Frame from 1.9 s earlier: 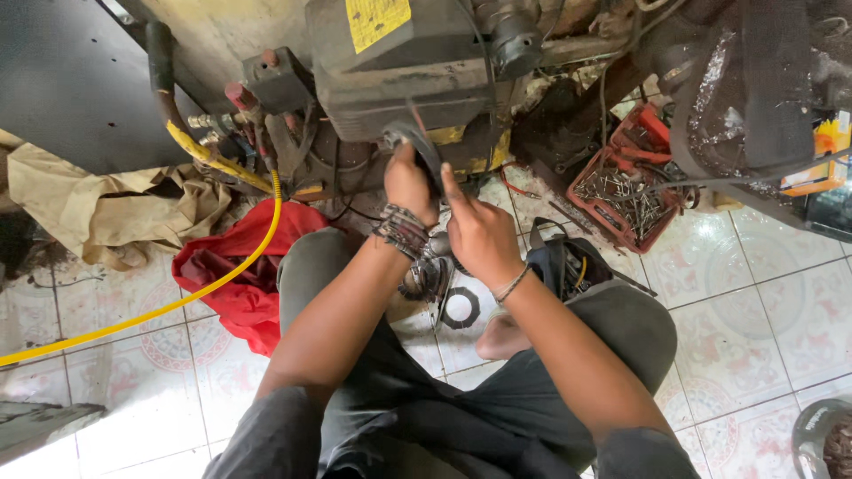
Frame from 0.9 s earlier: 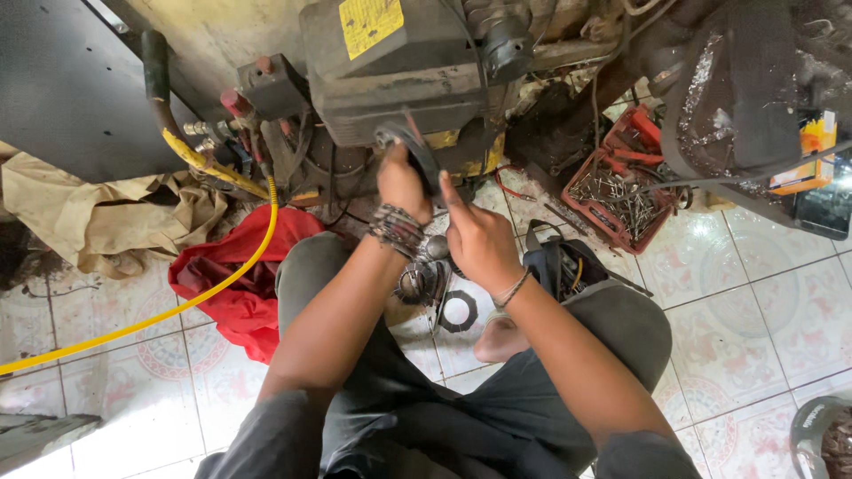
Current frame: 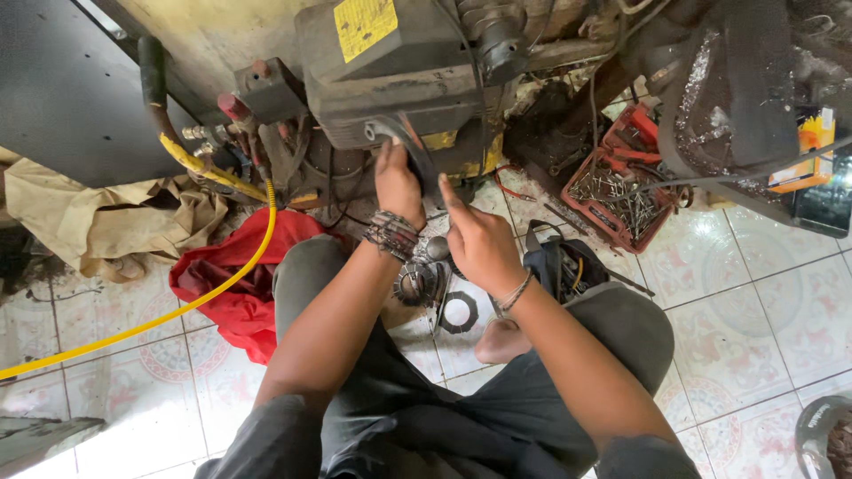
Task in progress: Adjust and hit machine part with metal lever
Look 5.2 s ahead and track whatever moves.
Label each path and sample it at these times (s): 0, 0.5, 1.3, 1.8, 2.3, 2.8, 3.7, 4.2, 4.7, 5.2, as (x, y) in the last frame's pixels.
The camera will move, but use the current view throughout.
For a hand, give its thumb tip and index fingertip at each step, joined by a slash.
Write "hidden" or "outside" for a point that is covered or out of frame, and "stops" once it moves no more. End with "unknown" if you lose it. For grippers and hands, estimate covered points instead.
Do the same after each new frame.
curved grey brake shoe: (414, 149) (434, 148) (450, 154) (464, 163) (452, 156) (452, 155) (441, 172) (492, 168) (561, 213) (568, 243)
hacksaw blade with orange tip: (433, 165) (447, 153) (463, 146) (475, 144) (462, 148) (515, 144) (463, 167) (514, 167) (635, 217) (629, 257)
left hand: (397, 153)/(398, 135) (427, 162)/(428, 142) (457, 148)/(446, 140) (473, 171)/(470, 156) (450, 157)/(456, 146) (438, 155)/(445, 146) (424, 195)/(422, 190) (481, 196)/(475, 187) (557, 227)/(546, 225) (560, 256)/(554, 249)
right hand: (458, 222)/(438, 179) (467, 213)/(453, 169) (477, 203)/(468, 158) (489, 191)/(480, 146) (480, 202)/(465, 157) (518, 184)/(523, 132) (478, 203)/(467, 167) (521, 210)/(517, 170) (624, 252)/(644, 218) (622, 288)/(634, 257)

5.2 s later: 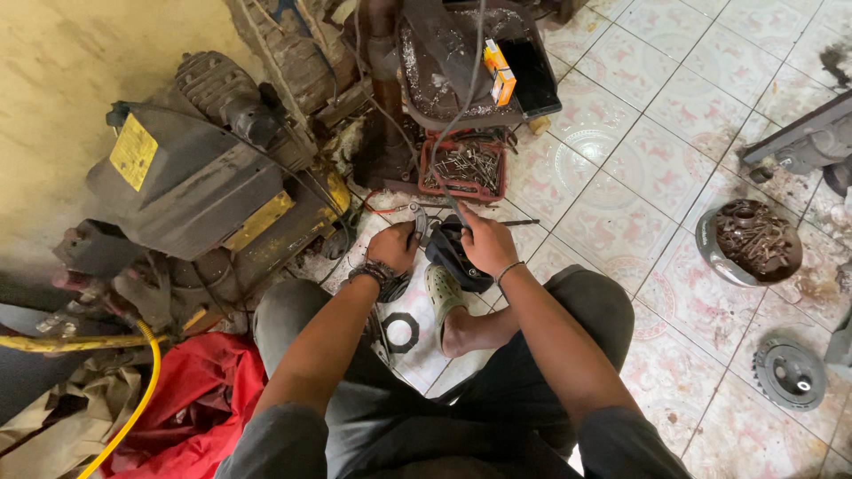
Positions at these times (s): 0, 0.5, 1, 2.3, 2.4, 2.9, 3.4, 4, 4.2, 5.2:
curved grey brake shoe: (419, 224) (448, 217) (464, 216) (431, 199) (434, 197) (418, 204) (378, 181) (376, 139) (376, 141) (359, 147)
hacksaw blade with orange tip: (455, 206) (481, 223) (484, 229) (469, 205) (455, 223) (452, 240) (413, 187) (400, 154) (410, 142) (390, 156)
left hand: (419, 237)/(414, 234) (447, 229)/(440, 228) (464, 228)/(455, 225) (430, 204)/(422, 205) (433, 206)/(425, 205) (412, 206)/(403, 207) (384, 191)/(376, 197) (382, 149)/(373, 156) (383, 153)/(374, 158) (366, 154)/(359, 161)
right hand: (465, 231)/(460, 204) (483, 241)/(483, 220) (485, 237)/(481, 221) (474, 219)/(470, 199) (458, 233)/(452, 211) (454, 242)/(447, 228) (422, 204)/(415, 185) (411, 170)/(400, 146) (417, 166)/(408, 141) (404, 175)/(392, 150)

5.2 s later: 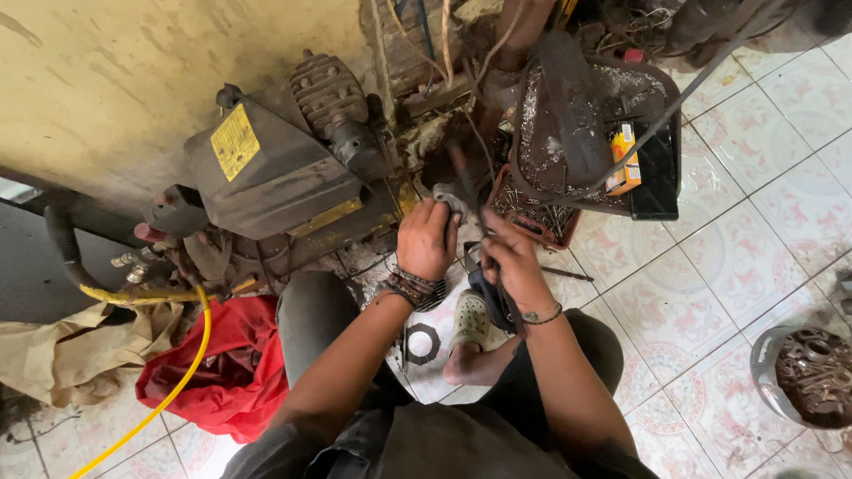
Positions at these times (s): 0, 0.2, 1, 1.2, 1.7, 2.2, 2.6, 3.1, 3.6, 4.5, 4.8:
curved grey brake shoe: (454, 204) (456, 202) (469, 203) (459, 198) (392, 208) (336, 221) (321, 230) (297, 233) (297, 231) (306, 235) (329, 225)
hacksaw blade with orange tip: (481, 217) (492, 214) (503, 216) (504, 214) (446, 215) (330, 299) (296, 302) (286, 291) (281, 288) (298, 289) (299, 263)
left hand: (459, 215)/(448, 217) (459, 213)/(449, 217) (474, 214)/(461, 220) (461, 212)/(454, 218) (384, 202)/(394, 191) (324, 217)/(333, 209) (311, 232)/(321, 219) (289, 244)/(294, 221) (285, 234)/(302, 220) (291, 240)/(306, 224) (326, 238)/(331, 223)
right hand: (488, 242)/(484, 209) (498, 238)/(496, 208) (508, 247)/(506, 209) (508, 240)/(507, 205) (456, 262)/(459, 218) (373, 349)/(340, 318) (346, 347)/(304, 321) (332, 334)/(292, 304) (327, 333)/(289, 302) (340, 336)/(305, 306) (341, 312)/(305, 279)

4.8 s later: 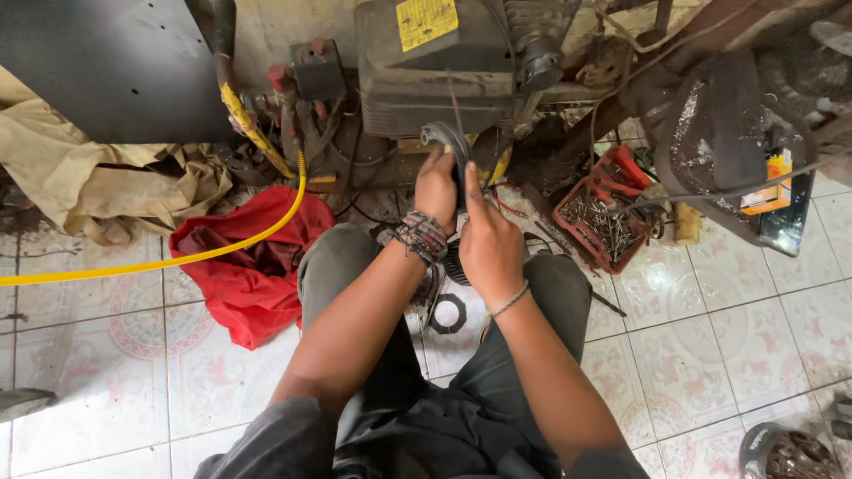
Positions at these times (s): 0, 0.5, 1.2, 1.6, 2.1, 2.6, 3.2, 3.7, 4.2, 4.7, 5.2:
curved grey brake shoe: (455, 149) (441, 147) (460, 146) (460, 146) (459, 145) (453, 154) (433, 144) (450, 147) (438, 143) (443, 142) (434, 139)
hacksaw blade with orange tip: (466, 150) (460, 171) (470, 139) (470, 135) (467, 137) (471, 162) (455, 170) (467, 140) (457, 145) (461, 158) (458, 171)
left hand: (449, 160)/(455, 148) (432, 155)/(441, 143) (463, 167)/(467, 157) (463, 162)/(471, 152) (454, 159)/(465, 151) (445, 158)/(451, 149) (424, 151)/(436, 137) (452, 157)/(465, 150) (440, 160)/(444, 147) (439, 158)/(449, 147) (424, 149)/(437, 137)
right hand: (476, 219)/(469, 167) (475, 240)/(465, 192) (480, 209)/(475, 157) (480, 208)/(474, 153) (477, 212)/(470, 156) (483, 231)/(472, 177) (472, 237)/(462, 186) (475, 211)/(470, 157) (471, 215)/(464, 163) (473, 226)/(467, 177) (468, 239)/(462, 187)

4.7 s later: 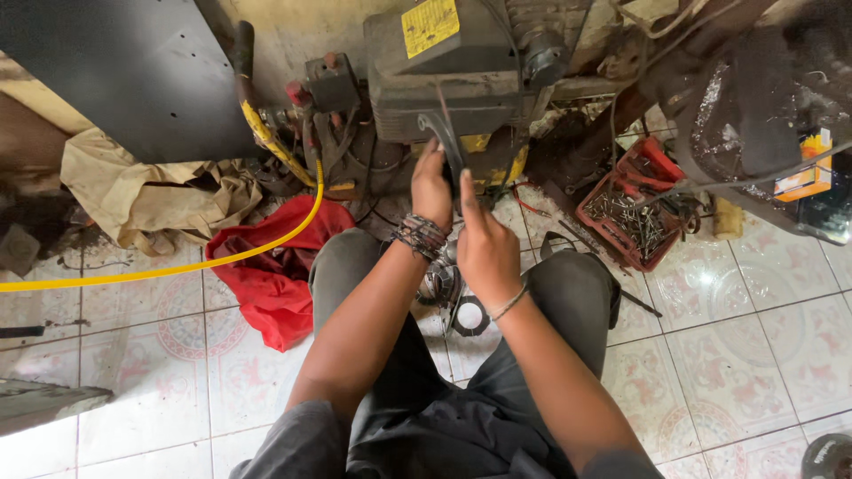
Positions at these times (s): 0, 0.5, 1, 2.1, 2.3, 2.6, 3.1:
left hand: (445, 158)/(455, 147) (430, 150)/(442, 138) (443, 154)/(453, 143) (460, 160)/(464, 144) (451, 146)/(447, 130) (437, 146)/(435, 131) (447, 153)/(453, 138)

